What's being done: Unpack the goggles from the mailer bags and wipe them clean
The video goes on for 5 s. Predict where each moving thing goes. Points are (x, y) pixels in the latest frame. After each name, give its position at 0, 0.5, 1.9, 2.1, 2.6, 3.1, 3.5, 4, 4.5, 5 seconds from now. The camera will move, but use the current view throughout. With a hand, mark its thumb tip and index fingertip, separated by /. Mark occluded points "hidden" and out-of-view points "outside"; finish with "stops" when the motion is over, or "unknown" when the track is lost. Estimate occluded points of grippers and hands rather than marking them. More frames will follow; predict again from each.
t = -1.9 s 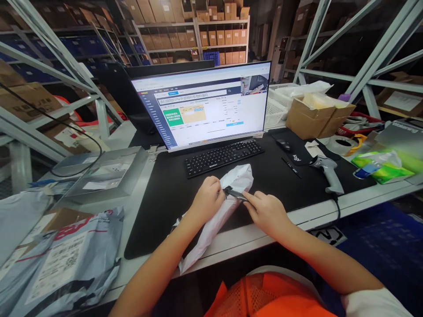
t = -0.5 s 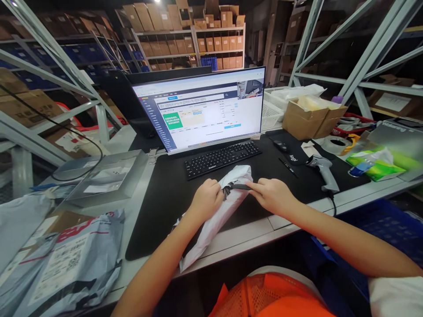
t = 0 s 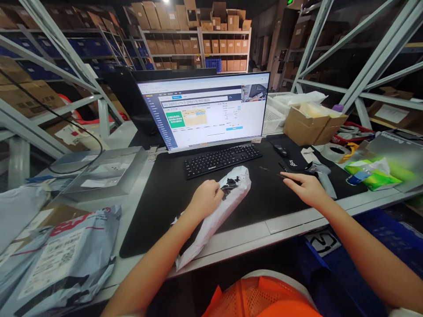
white mailer bag with black print: (213, 216) (208, 220) (212, 220) (213, 220) (215, 220) (219, 216) (218, 216) (229, 231) (241, 250) (239, 243)
black utility knife: (276, 173) (269, 181) stops
left hand: (219, 189)/(216, 197) (225, 183)/(220, 190) (225, 191)/(224, 189) (223, 193)/(227, 195) (228, 183)/(228, 188) (229, 179)/(230, 184) (220, 178)/(221, 182) (239, 199)/(237, 201) (229, 240)/(216, 241) (217, 222)/(224, 216)
right hand: (283, 181)/(278, 175) (241, 192)/(233, 185) (234, 195)/(231, 192) (233, 196)/(229, 192) (233, 191)/(230, 189) (236, 190)/(227, 185) (237, 197)/(240, 202) (239, 198)/(244, 202) (260, 246)/(277, 232) (249, 231)/(249, 222)

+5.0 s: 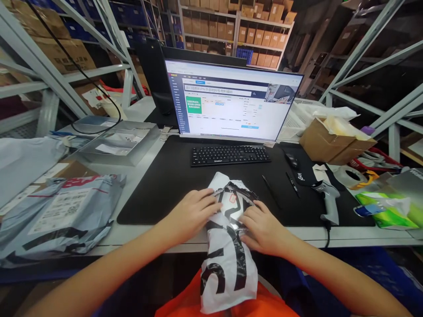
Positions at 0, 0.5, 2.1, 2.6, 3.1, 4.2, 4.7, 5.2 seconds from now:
white mailer bag with black print: (227, 242) (225, 251) (190, 230) (147, 200) stops
silver box sleeve with goggles picture: (231, 207) (231, 227) (228, 177) (269, 167) (246, 176) (239, 177) (236, 176) (235, 174)
small pink sticker: (233, 200) (232, 211) hidden hidden hidden (255, 181) (251, 180) (251, 179)
left hand: (211, 217)/(220, 213) (220, 255)/(203, 249) (162, 231)/(156, 246) (129, 190)/(128, 194) (242, 185)/(235, 164) (220, 177)/(214, 164) (220, 173)/(216, 167) (225, 178)/(208, 163)
right hand: (241, 233)/(242, 225) (240, 258)/(257, 256) (237, 207)/(242, 153) (294, 160)/(279, 155) (261, 156)/(252, 153) (266, 171)/(262, 165) (259, 172)/(257, 164) (251, 178)/(259, 167)

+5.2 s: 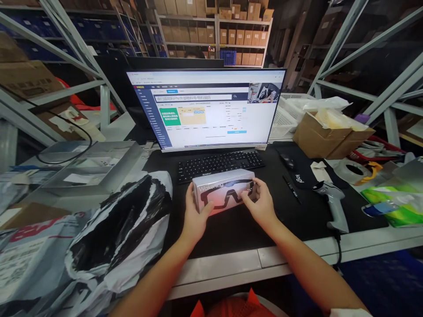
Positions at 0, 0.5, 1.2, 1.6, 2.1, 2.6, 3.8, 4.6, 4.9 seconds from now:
silver box sleeve with goggles picture: (224, 191) (224, 192) (223, 193) (224, 194) (224, 193) (226, 194) (226, 194) (231, 191) (233, 197)
small pink sticker: (243, 195) (242, 193) (241, 193) (242, 194) (242, 193) (246, 194) (248, 194) (255, 191) (269, 184)
left hand: (211, 200)/(192, 182) (213, 201)/(193, 185) (213, 200)/(194, 186) (215, 202)/(195, 187) (214, 201)/(194, 186) (219, 208)/(196, 190) (217, 205)/(196, 188) (205, 195)/(205, 190) (207, 194)/(209, 190)
right hand: (243, 193)/(251, 179) (244, 193)/(244, 196) (243, 194)/(242, 198) (244, 194)/(244, 199) (244, 194)/(245, 197) (247, 193)/(247, 195) (249, 194)/(250, 200) (255, 190)/(259, 195) (277, 180)/(276, 185)

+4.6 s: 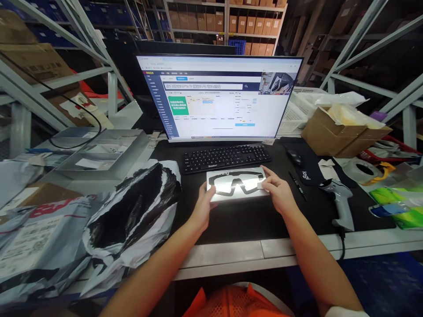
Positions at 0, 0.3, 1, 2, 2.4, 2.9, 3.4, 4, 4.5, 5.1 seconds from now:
white mailer bag with black print: (132, 220) (132, 220) (132, 220) (141, 219) (143, 216) (145, 217) (149, 217) (148, 221) (1, 250) (47, 266)
small pink sticker: (262, 184) (277, 178) (249, 234) hidden hidden hidden hidden hidden hidden hidden
left hand: (211, 186)/(210, 181) (214, 184)/(214, 181) (248, 233)/(245, 236) (142, 215)/(143, 215) (155, 215)/(152, 205) (169, 215)/(168, 214) (180, 221)/(175, 226) (181, 222)/(172, 232) outside (203, 234)/(204, 208)
right hand: (262, 183)/(265, 188) (285, 174)/(284, 179) (250, 238)/(257, 232) (254, 199)/(255, 207) (256, 196)/(258, 206) (255, 196)/(258, 207) (255, 196)/(258, 206) (256, 197)/(256, 205) (268, 184)/(263, 178) (263, 193)/(264, 200)

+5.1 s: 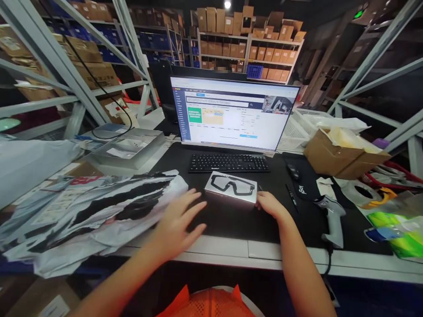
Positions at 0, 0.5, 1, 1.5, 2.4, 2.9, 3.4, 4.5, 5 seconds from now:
silver box sleeve with goggles picture: (231, 189) (231, 187) (220, 181) (204, 182) (173, 175) (203, 195) (223, 188) (225, 174) (172, 172)
white inner box tray: hidden hidden (253, 187) (243, 201) (236, 197) (238, 201) stops
black goggles case: hidden hidden (253, 181) (244, 195) (234, 192) (238, 197) stops
left hand: (196, 217)/(201, 195) (212, 195)/(209, 167) (197, 192)/(192, 159) (178, 183)/(178, 154) (157, 193)/(160, 160) (175, 201)/(173, 163) (208, 188)/(200, 163) (193, 184)/(191, 162) (173, 176)/(158, 160)
right hand: (255, 197)/(256, 203) (258, 188)/(262, 195) (257, 186)/(261, 194) (240, 205)/(245, 176) (234, 202)/(237, 182) (225, 197)/(235, 175) (242, 188)/(258, 163) (256, 176)/(251, 182) (269, 178)/(267, 178)

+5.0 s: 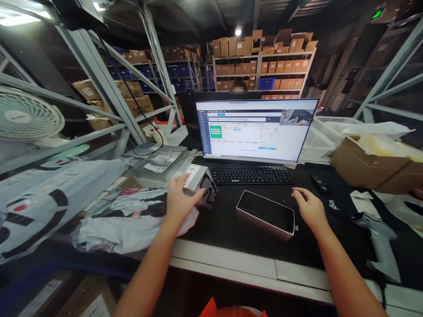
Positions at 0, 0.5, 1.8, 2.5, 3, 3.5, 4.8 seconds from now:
silver box sleeve with goggles picture: (200, 185) (192, 180) stops
white inner box tray: (266, 216) (266, 216) (257, 208) (259, 216) (255, 207) (251, 197) (264, 192)
black goggles case: (266, 211) (266, 211) (259, 205) (251, 191) (258, 210) (252, 227) (254, 221)
left hand: (201, 189)/(188, 175) (199, 183)/(185, 167) (277, 225)/(274, 216) (251, 204)/(247, 182) (256, 237)/(272, 216) (257, 237)/(272, 215) (263, 244)/(273, 215)
right hand: (295, 192)/(291, 191) (286, 200)/(283, 199) (278, 203)/(273, 208) (277, 203)/(271, 208) unknown

